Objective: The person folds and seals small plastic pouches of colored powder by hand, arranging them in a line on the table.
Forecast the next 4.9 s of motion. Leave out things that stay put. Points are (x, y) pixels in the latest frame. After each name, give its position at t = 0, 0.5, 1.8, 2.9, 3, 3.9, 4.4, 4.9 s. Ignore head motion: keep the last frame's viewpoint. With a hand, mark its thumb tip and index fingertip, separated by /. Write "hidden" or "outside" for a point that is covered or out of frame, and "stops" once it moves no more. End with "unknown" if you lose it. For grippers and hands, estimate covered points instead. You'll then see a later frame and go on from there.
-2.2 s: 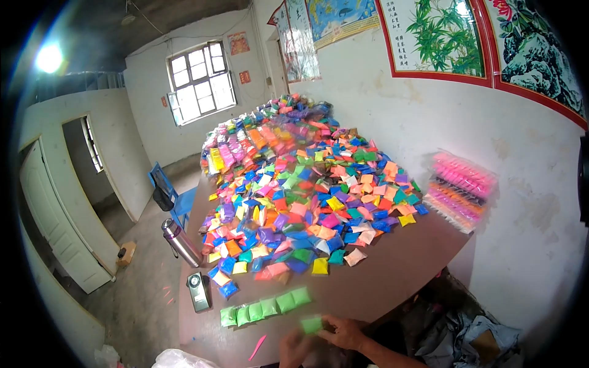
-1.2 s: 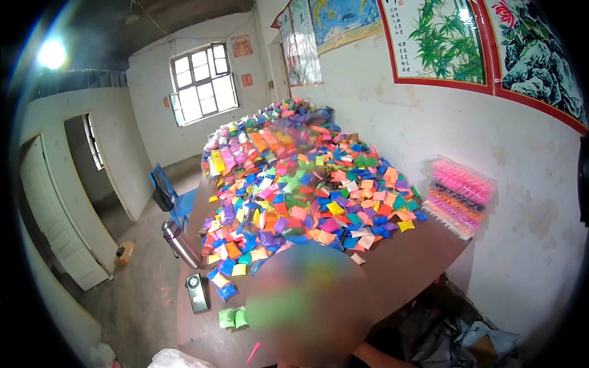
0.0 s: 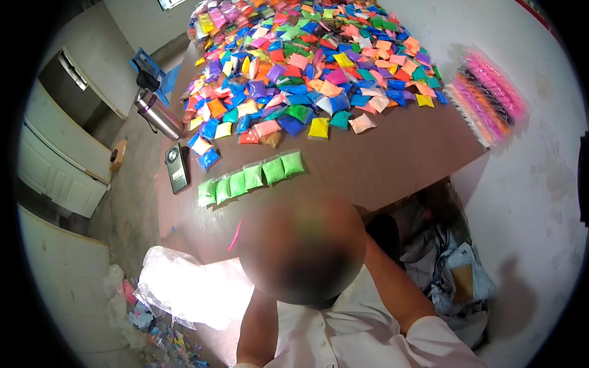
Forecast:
pink plastic knife tool: (236, 236) (236, 236) (286, 237) (294, 210) (294, 212) (297, 231) (282, 228) (290, 234)
left hand: (297, 212)/(297, 212) (300, 212)/(301, 214) (280, 244)/(281, 240) (292, 212)/(289, 212) (299, 218)/(296, 218) (290, 233)/(286, 234) (279, 233)/(276, 235) (287, 235)/(283, 237)
right hand: (311, 211)/(311, 204) (310, 209)/(309, 205) (318, 238)/(312, 229) (315, 244)/(316, 231) (315, 243)/(316, 231) (315, 240)/(317, 230) stops

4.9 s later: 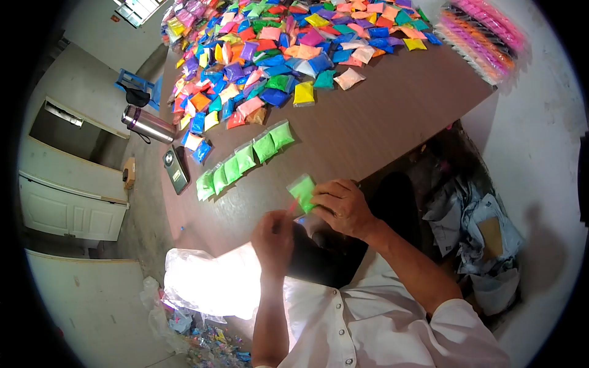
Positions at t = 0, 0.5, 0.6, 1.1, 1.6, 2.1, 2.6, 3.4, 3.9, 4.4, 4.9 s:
light green powder pouch: (304, 194) (303, 194) (304, 193) (304, 194) (304, 194) (305, 194) (307, 198) (321, 171) (281, 160) (218, 179) (217, 179)
pink plastic knife tool: (289, 211) (298, 199) (286, 191) (291, 184) (293, 201) (279, 209) (258, 216) (229, 209) (226, 211) (223, 213) (221, 212)
left hand: (285, 212)/(282, 215) (289, 201)/(287, 202) (282, 196)/(281, 198) (285, 188)/(285, 190) (286, 206)/(284, 207) (275, 214)/(273, 216) (254, 224)/(253, 225) (227, 217)/(225, 219) (225, 218)/(223, 220) stops
right hand: (317, 210)/(314, 203) (319, 210)/(315, 203) (317, 211)/(316, 203) (320, 209)/(317, 203) (318, 210)/(316, 204) (316, 215)/(308, 200) (317, 212)/(305, 198) (321, 174)/(317, 172) (277, 171)/(271, 156) (220, 184)/(208, 172) (215, 192)/(203, 177)

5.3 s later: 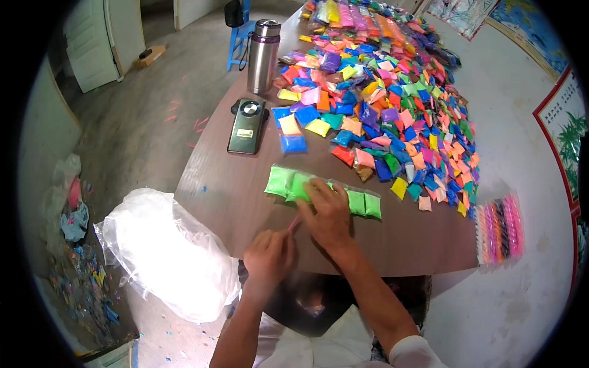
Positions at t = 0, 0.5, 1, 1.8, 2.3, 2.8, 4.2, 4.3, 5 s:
light green powder pouch: hidden hidden (410, 89) (410, 89) (414, 111) (416, 136) (367, 284) (362, 289) (353, 294)
right hand: (300, 202)/(307, 186) (321, 216)/(329, 199) (377, 244)/(379, 237) (428, 140)/(428, 136) unknown

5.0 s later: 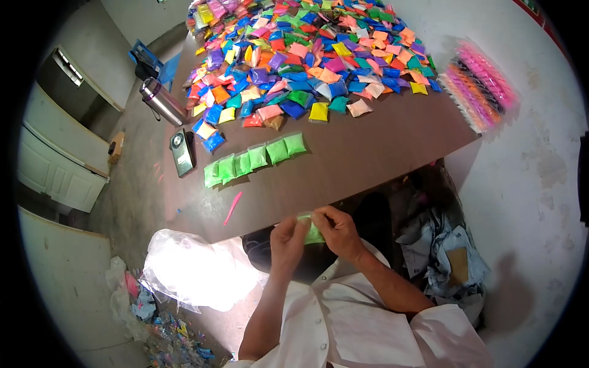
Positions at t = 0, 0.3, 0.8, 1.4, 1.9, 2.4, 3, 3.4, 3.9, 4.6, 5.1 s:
light green powder pouch: (313, 230) (312, 226) (309, 221) (311, 220) (317, 222) (323, 244) (339, 249) (386, 227) (412, 201) (364, 197) (320, 196)
left hand: (304, 219)/(308, 226) (300, 215)/(306, 221) (303, 215)/(306, 215) (308, 219)/(311, 219) (313, 229)/(313, 223) (319, 240)/(319, 243) (349, 232)/(345, 236) (413, 218)/(406, 223) (448, 200)/(444, 197) (386, 206)/(386, 194) (327, 202)/(325, 198)
right hand: (314, 217)/(313, 217) (313, 218)/(311, 213) (313, 219)/(309, 213) (316, 218)/(311, 216) (323, 225)/(317, 215) (329, 243)/(325, 234) (358, 237)/(353, 237) (416, 222)/(410, 220) (453, 201)/(446, 197) (409, 202)/(399, 201) (340, 191)/(333, 190)

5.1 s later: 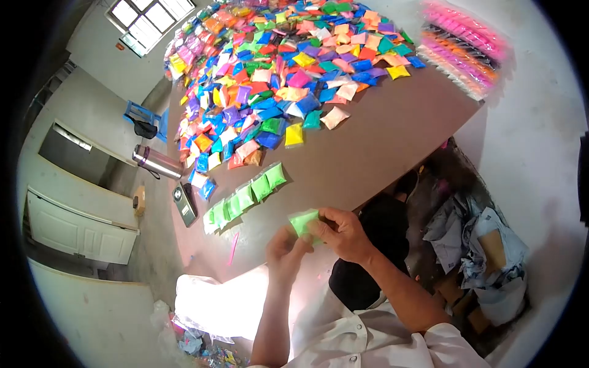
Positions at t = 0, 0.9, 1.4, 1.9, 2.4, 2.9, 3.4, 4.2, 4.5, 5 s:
light green powder pouch: (306, 225) (285, 212) (282, 219) (283, 223) (281, 220) (279, 215) (279, 209) (283, 212) (280, 215) (282, 221)
left hand: (307, 234)/(306, 230) (280, 222)/(272, 215) (277, 219)/(277, 214) (277, 221)/(278, 218) (274, 218)/(279, 217) (277, 218)/(280, 215) (277, 218)/(279, 214) (280, 218)/(281, 210) (278, 220)/(279, 215) (277, 220)/(279, 217)
right hand: (311, 224)/(308, 222) (291, 210)/(290, 206) (284, 217)/(282, 210) (285, 218)/(284, 211) (285, 218)/(283, 210) (285, 218)/(282, 205) (288, 212)/(282, 198) (289, 215)/(286, 201) (286, 215)/(285, 205) (286, 217)/(287, 209)

